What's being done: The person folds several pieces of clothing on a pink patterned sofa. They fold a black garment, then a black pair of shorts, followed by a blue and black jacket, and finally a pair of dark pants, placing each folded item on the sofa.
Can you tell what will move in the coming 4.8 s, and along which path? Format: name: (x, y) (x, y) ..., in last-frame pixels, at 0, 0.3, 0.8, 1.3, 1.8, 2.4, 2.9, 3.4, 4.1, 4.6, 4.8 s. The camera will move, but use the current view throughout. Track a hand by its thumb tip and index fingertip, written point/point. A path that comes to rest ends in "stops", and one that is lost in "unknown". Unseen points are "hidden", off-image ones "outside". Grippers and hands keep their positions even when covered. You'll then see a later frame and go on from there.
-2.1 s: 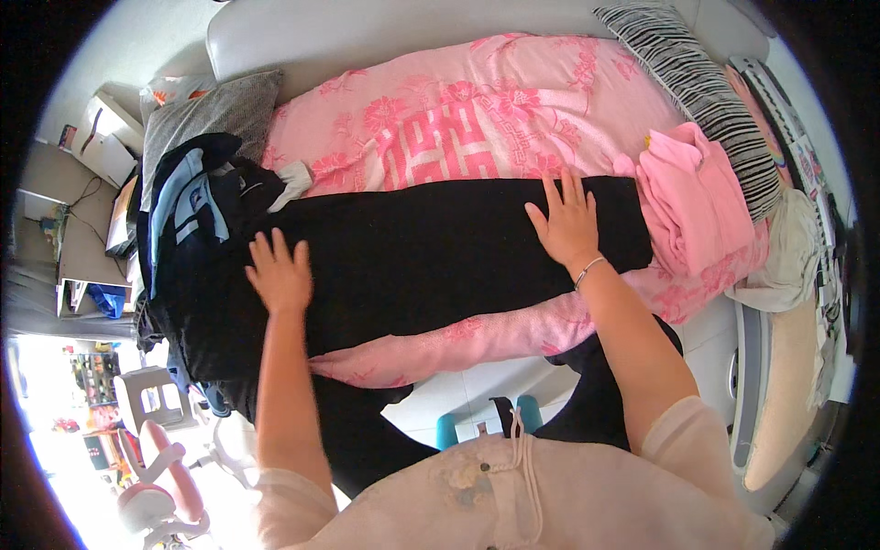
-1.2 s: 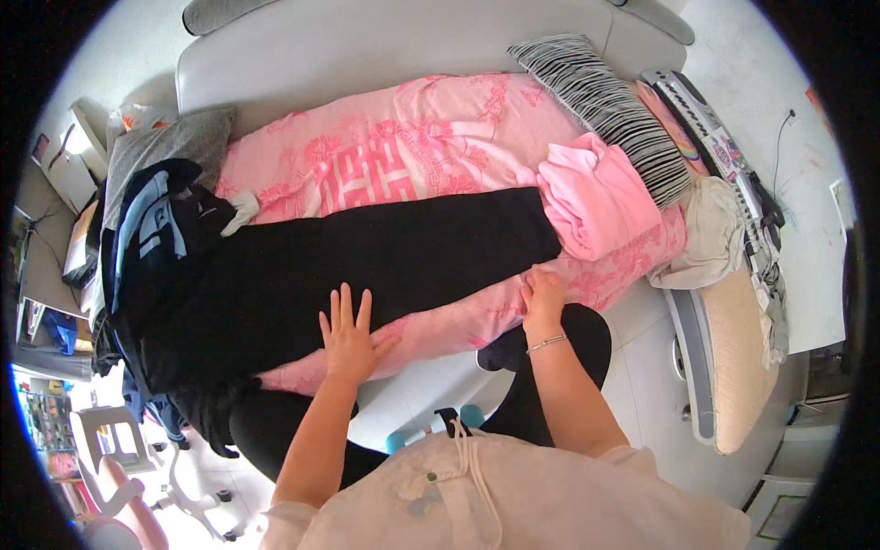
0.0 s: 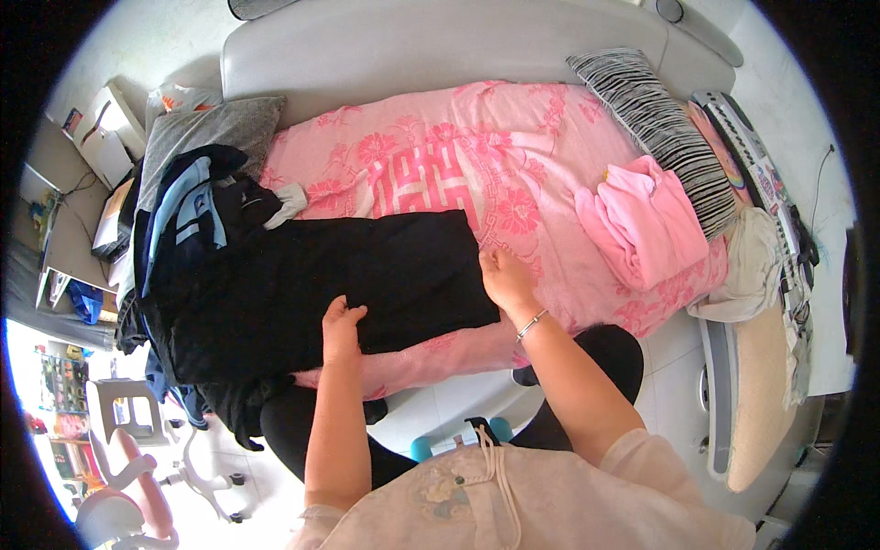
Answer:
black trousers: (323, 289) (316, 287) (331, 279) (327, 284) (319, 288) (327, 284) (422, 268) (427, 255) (433, 250) (437, 254) (447, 260)
left hand: (365, 300)/(354, 289) (381, 243)/(362, 228) (467, 214)/(449, 213) (417, 213)/(403, 209) (397, 277)/(390, 251) (414, 306)/(398, 272) (499, 293)/(490, 261) (532, 227)/(526, 206) (574, 214)/(553, 212) (572, 239)/(569, 218) (569, 274)/(574, 251)
right hand: (482, 254)/(493, 263) (477, 274)/(490, 271) (480, 289)/(490, 298) (479, 291)/(488, 301) (482, 297)/(496, 298) (471, 247)/(481, 252) (587, 246)/(596, 234) (583, 281)/(587, 280) (588, 288)/(598, 286) stops

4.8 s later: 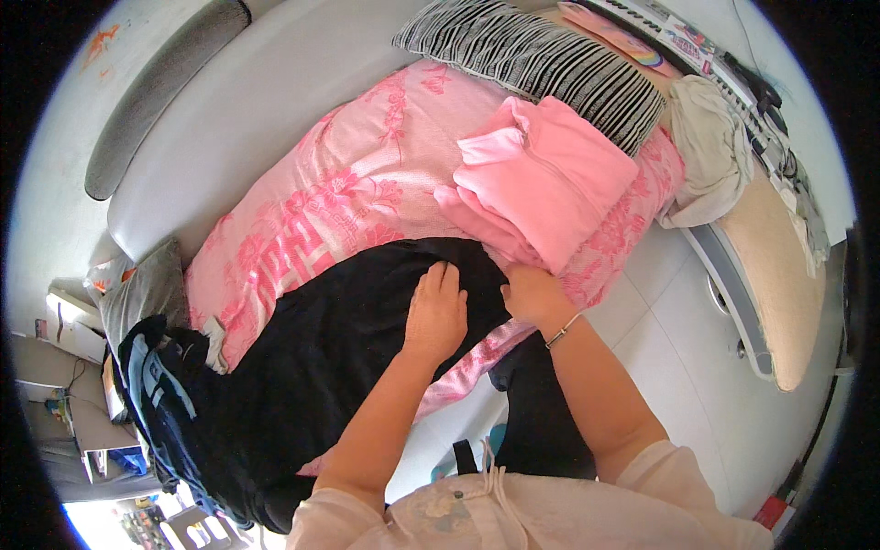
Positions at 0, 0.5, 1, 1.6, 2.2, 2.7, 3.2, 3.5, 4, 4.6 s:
black trousers: (344, 330) (336, 326) (322, 330) (318, 328) (319, 324) (320, 322) (368, 333) (363, 335) (315, 369) (315, 369)
left hand: (458, 294)/(452, 267) (429, 259)/(420, 245) (424, 241)/(431, 242) (426, 232)/(425, 233) (426, 202)/(420, 207) (422, 220)/(409, 219) (391, 281)/(376, 272) (361, 300)/(355, 281) (405, 332)/(376, 299) (320, 355)/(293, 335)
right hand: (504, 290)/(513, 281) (504, 288)/(514, 281) (502, 287)/(514, 281) (503, 289)/(517, 286) (505, 294)/(520, 293) (505, 299)/(521, 296) (515, 297)/(525, 290) (432, 337)/(434, 319) (402, 308)/(398, 273) (352, 318)/(345, 304)

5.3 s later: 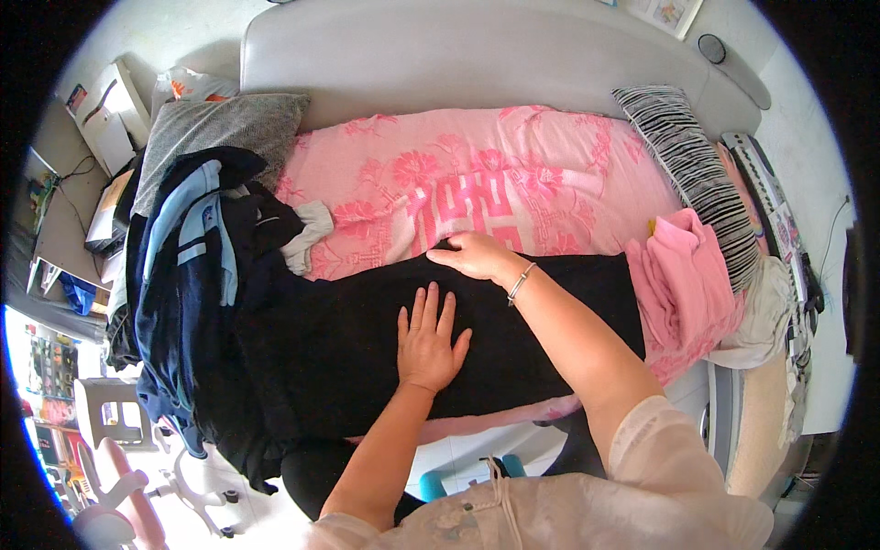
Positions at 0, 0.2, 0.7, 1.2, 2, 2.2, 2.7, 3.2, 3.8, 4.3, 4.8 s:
black trousers: (467, 337) (464, 321) (467, 325) (467, 325) (467, 325) (467, 325) (507, 361) (456, 350) (454, 332) (441, 342) (427, 356)
left hand: (466, 332)/(450, 295) (466, 332)/(451, 295) (467, 331)/(452, 295) (461, 299)/(447, 262) (277, 372)/(240, 344) (287, 366)/(245, 351) (286, 367)/(240, 354) (275, 370)/(241, 361) (278, 369)/(241, 363) (280, 371)/(244, 366) (275, 373)/(254, 368)
right hand: (433, 254)/(448, 257) (443, 230)/(450, 232) (460, 201)/(468, 206) (467, 272)/(479, 237) (423, 345)/(428, 302) (430, 374)/(434, 334) (526, 360)/(548, 326) (506, 321)/(509, 306) (411, 342)/(414, 325) (373, 347)/(377, 328) (428, 355)/(433, 314)

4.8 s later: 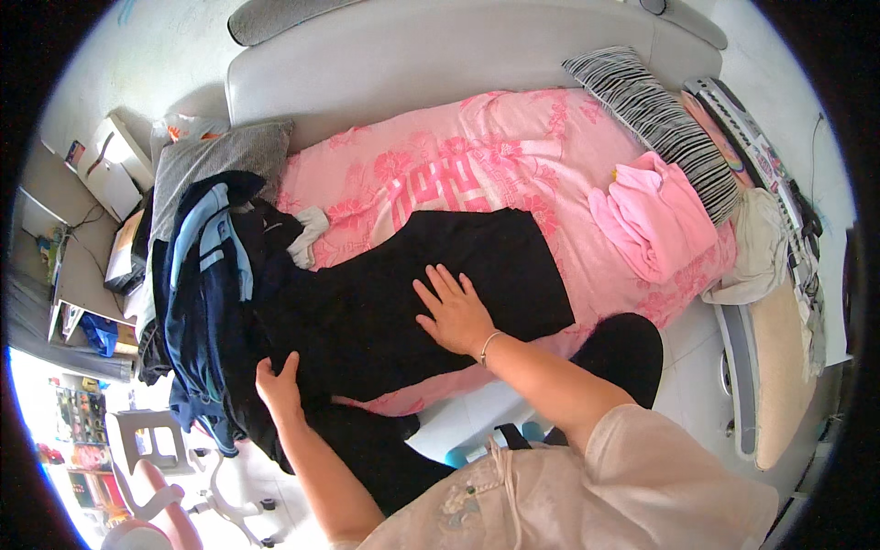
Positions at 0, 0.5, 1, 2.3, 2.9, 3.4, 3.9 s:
black trousers: (406, 296) (482, 269) (513, 257) (480, 277) (465, 304) (458, 310) (457, 309)
left hand: (291, 354)/(273, 355) (376, 291)/(354, 261) (508, 279)/(503, 264) (507, 337)/(498, 294) (410, 327)/(396, 304) (387, 278)/(372, 279) (374, 277)/(356, 280)
right hand: (420, 316)/(420, 279) (465, 283)/(458, 279) (563, 262)/(536, 255) (551, 283)/(547, 286) (511, 260)/(500, 259) (488, 235)/(503, 237) (475, 221)/(483, 234)

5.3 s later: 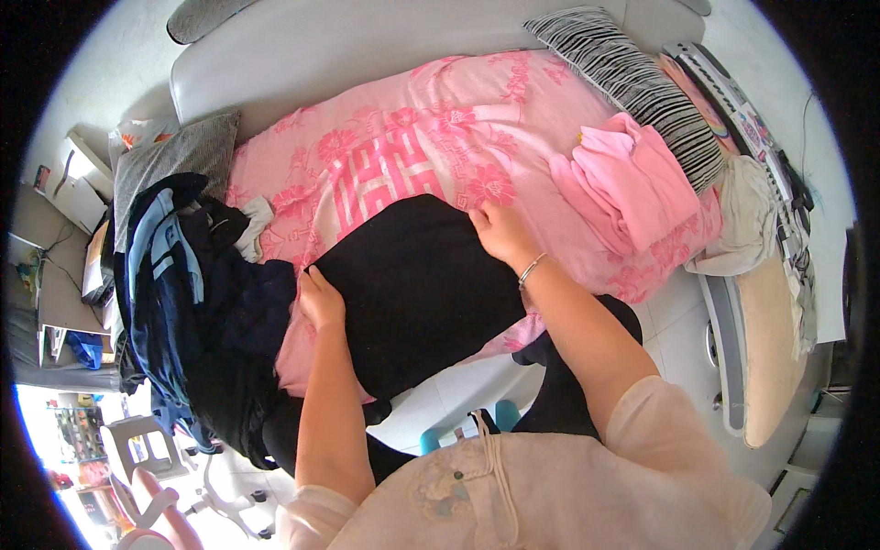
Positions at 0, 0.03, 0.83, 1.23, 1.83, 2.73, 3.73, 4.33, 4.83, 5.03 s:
black trousers: (415, 291) (415, 292) (409, 293) (409, 293) (403, 286) (405, 286) (416, 281) (404, 281) (410, 274) (409, 271)
left hand: (313, 265)/(311, 272) (312, 265)/(310, 271) (350, 319)/(319, 302) (396, 361)/(354, 329) (395, 366)/(394, 347) (377, 266)/(359, 238) (325, 233)/(321, 242) (366, 255)/(338, 235) (377, 319)/(334, 309) (377, 317)/(342, 312)
right hand: (467, 215)/(475, 222) (469, 214)/(478, 220) (484, 263)/(500, 229) (479, 315)/(493, 272) (477, 330)/(459, 308) (406, 244)/(401, 220) (451, 176)/(462, 182) (418, 237)/(423, 199) (477, 272)/(500, 253) (468, 281)/(486, 273)

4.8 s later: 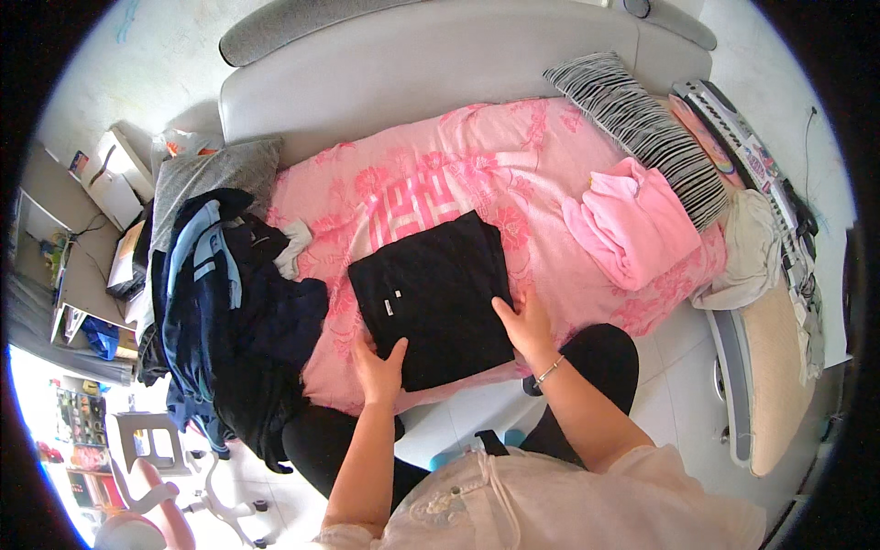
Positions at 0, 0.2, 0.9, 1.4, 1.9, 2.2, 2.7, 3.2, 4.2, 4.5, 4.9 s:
black trousers: (433, 300) (432, 297) (381, 189) (344, 169) stops
navy and light blue jacket: (201, 282) (201, 282) (201, 282) (201, 282) (201, 311) (302, 408) (406, 381) (425, 260) (428, 285) stops
crumpled black garment: (259, 401) (259, 401) (259, 401) (259, 401) (259, 401) (259, 401) (259, 401) (259, 401) (259, 401) (276, 460) (266, 463)
left hand: (401, 338)/(361, 327) (400, 337)/(368, 331) (300, 191)/(307, 183) (272, 268)/(262, 259) (276, 329)/(262, 306) (400, 438)/(397, 421) (209, 412)/(189, 386) (73, 250)/(40, 200) (355, 464)/(336, 470) (377, 451)/(354, 447) (364, 469)/(357, 461)
right hand: (493, 301)/(515, 285) (485, 308)/(501, 303) (419, 137)/(412, 140) (418, 233)/(415, 242) (355, 278)/(343, 293) (364, 338)/(338, 323) (674, 357)/(663, 307) (791, 166)/(798, 134) (523, 303)/(519, 288) (473, 339)/(468, 329) (312, 437)/(293, 427)

